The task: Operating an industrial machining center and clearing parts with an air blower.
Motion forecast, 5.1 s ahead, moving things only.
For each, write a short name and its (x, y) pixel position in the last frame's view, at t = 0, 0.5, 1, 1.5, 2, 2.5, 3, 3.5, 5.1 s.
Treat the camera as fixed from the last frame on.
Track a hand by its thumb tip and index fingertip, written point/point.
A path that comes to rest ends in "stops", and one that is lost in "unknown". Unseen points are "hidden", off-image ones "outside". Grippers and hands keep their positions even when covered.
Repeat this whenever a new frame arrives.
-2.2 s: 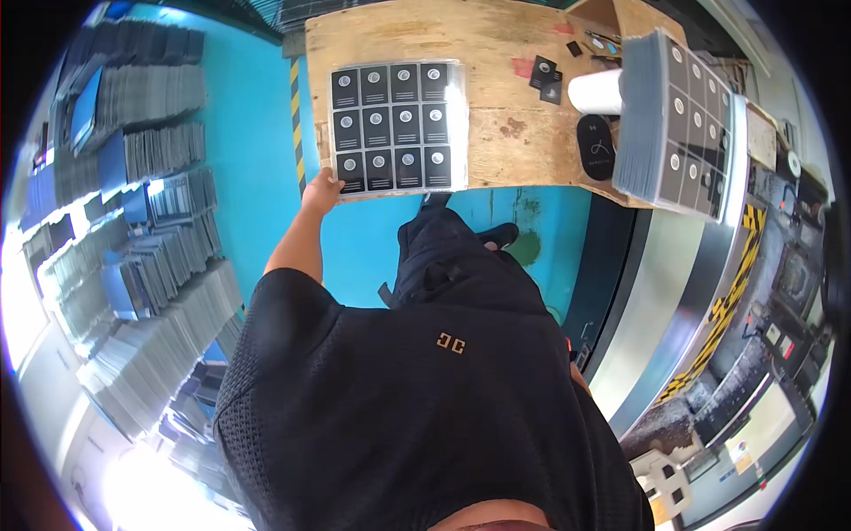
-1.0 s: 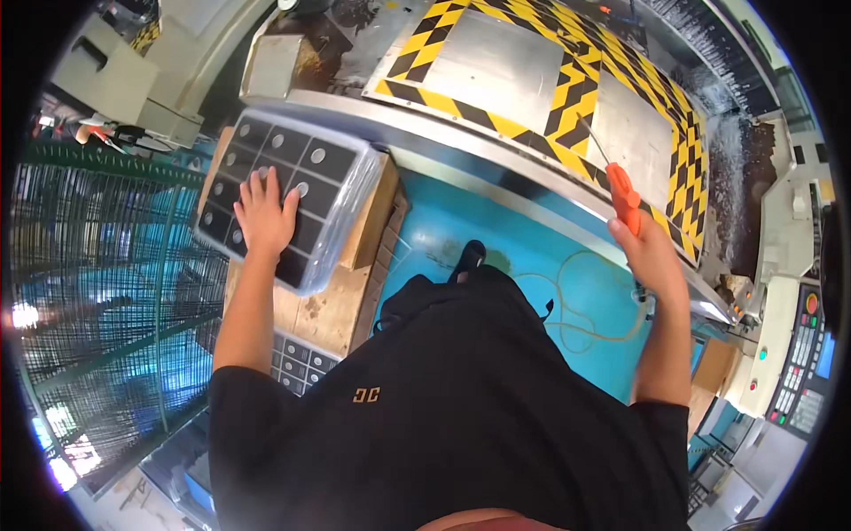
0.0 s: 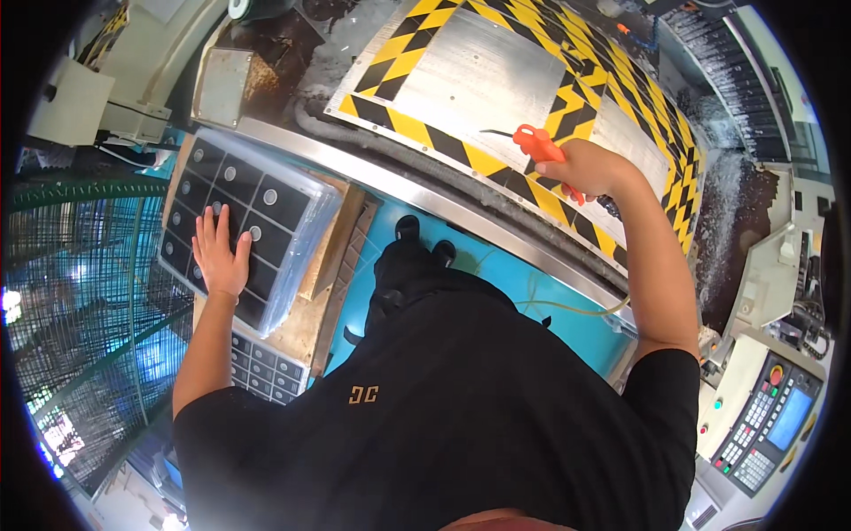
orange air blow gun: (539, 147) (600, 126) (485, 102) (575, 105) (537, 212) (615, 277) (669, 295) (645, 193) (609, 146)
right hand: (538, 169)/(561, 179) (581, 144)/(599, 158) (482, 124)/(502, 127) (559, 122)/(569, 134) (535, 235)/(556, 238) (614, 302)/(626, 302) (653, 311)/(659, 319) (613, 202)/(627, 214) (571, 164)/(583, 175)

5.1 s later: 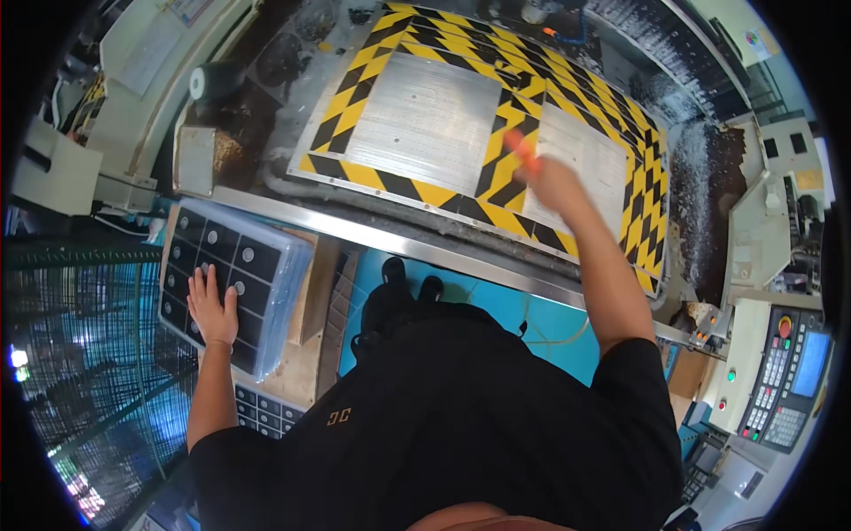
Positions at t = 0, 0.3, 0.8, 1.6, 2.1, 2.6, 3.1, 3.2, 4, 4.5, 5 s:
orange air blow gun: (521, 150) (465, 123) (545, 166) (567, 271) (606, 194) (460, 125) (485, 299) (600, 236) (655, 328) stops
clear sheet with twelve black panels: (218, 284) (218, 284) (218, 284) (218, 284) (218, 284) (218, 284) (218, 284) (218, 284) (202, 289) (547, 175) (588, 166)
clear sheet with twelve black panels: hidden hidden hidden hidden hidden hidden hidden hidden hidden (250, 257) (199, 291)
left hand: (229, 291)/(209, 267) (231, 292)/(209, 269) (229, 289)/(209, 266) (222, 290)/(205, 267) (221, 287)/(204, 266) (231, 288)/(209, 267) (197, 332)/(192, 320) (179, 335)/(172, 329) (121, 311)/(123, 296) (178, 291)/(180, 294) (141, 318)/(137, 316)
right hand: (513, 178)/(530, 185) (457, 147)/(474, 159) (536, 185)/(549, 193) (576, 295)/(588, 294) (600, 212)/(607, 220) (456, 145)/(478, 149) (494, 306)/(499, 294) (597, 239)/(596, 241) (372, 291)/(378, 261) (614, 261)/(600, 241) (641, 212)/(635, 205)

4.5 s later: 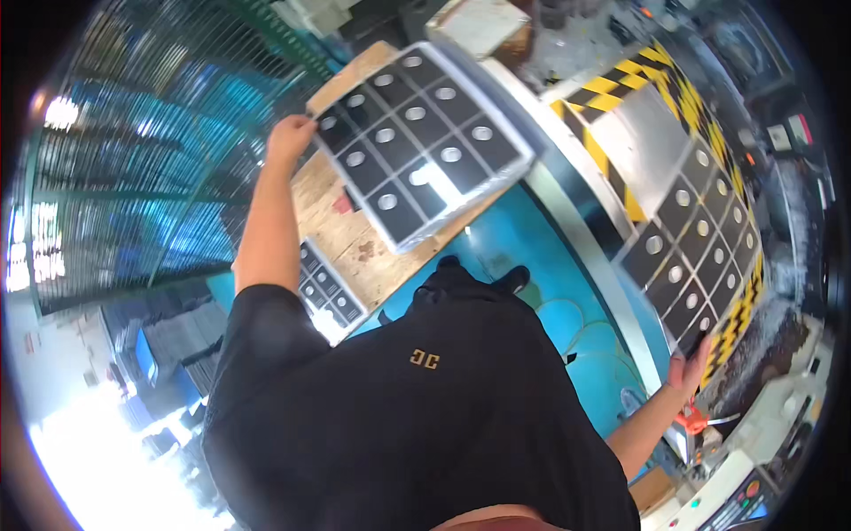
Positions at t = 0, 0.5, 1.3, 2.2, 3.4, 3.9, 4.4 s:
clear sheet with twelve black panels: (691, 246) (709, 259) (703, 252) stops
clear sheet with twelve black panels: (412, 139) (341, 135) (611, 112) (624, 155) (626, 150) (630, 145) (630, 143)
left hand: (313, 122)/(309, 127) (249, 124)/(245, 119) outside (563, 112)/(595, 105) (563, 117)/(597, 105) stops
right hand: (710, 336)/(707, 316) (726, 317)/(724, 309) (681, 190)/(681, 182) (654, 203)/(656, 204) stops

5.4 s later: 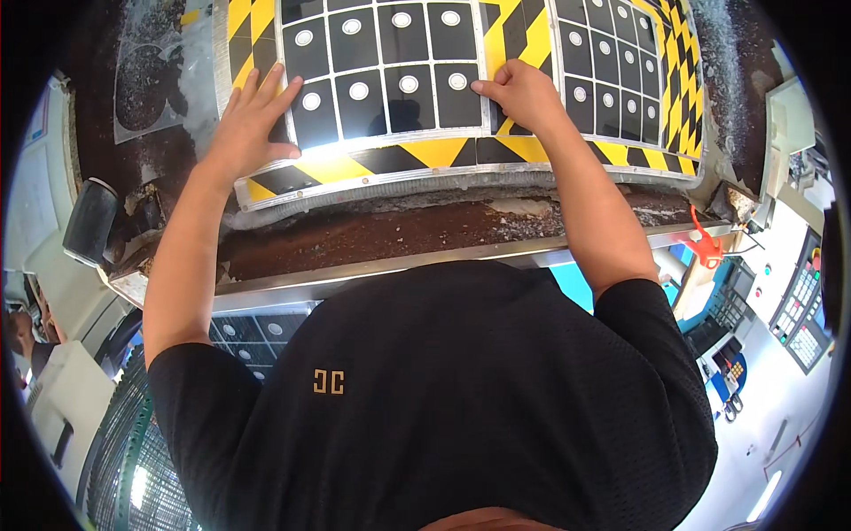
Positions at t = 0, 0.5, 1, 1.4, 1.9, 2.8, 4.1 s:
clear sheet with twelve black panels: (612, 64) (612, 64) (612, 64) (612, 64) (610, 67) (577, 60) (595, 63)
left hand: (286, 149)/(301, 78) (282, 145)/(298, 81) (289, 117)/(310, 67) (483, 96)/(484, 72) (533, 107)/(550, 68) unknown
right hand: (476, 87)/(502, 88) (471, 87)/(499, 89) (493, 80)/(520, 87) (659, 90)/(657, 95) (680, 104)/(663, 96) (651, 103)/(650, 101) (650, 103)/(650, 101)

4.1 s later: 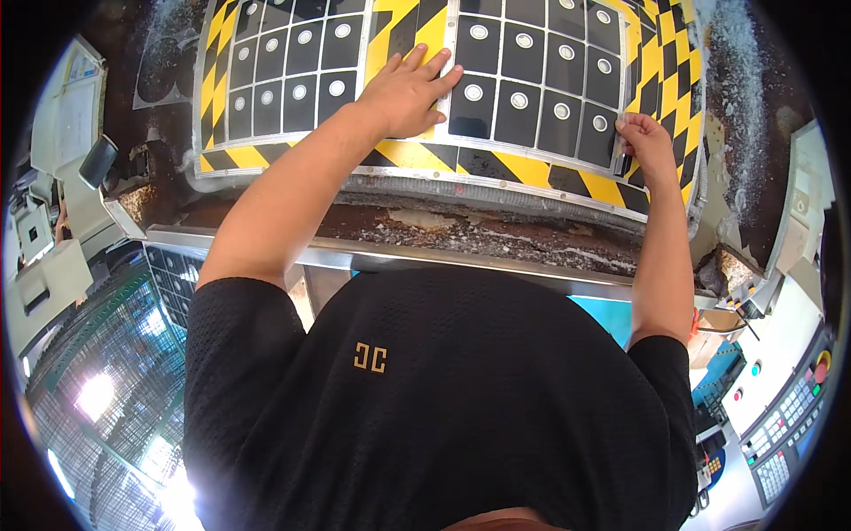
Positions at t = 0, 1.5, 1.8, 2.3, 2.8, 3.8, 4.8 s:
left hand: (437, 112)/(459, 67) (441, 127)/(469, 62) (434, 128)/(465, 63) (430, 128)/(463, 62) stops
right hand: (618, 121)/(620, 121) (616, 120)/(622, 128) (605, 126)/(625, 141) (602, 125)/(625, 141) (601, 125)/(621, 139) (599, 124)/(618, 136) (611, 125)/(632, 145)

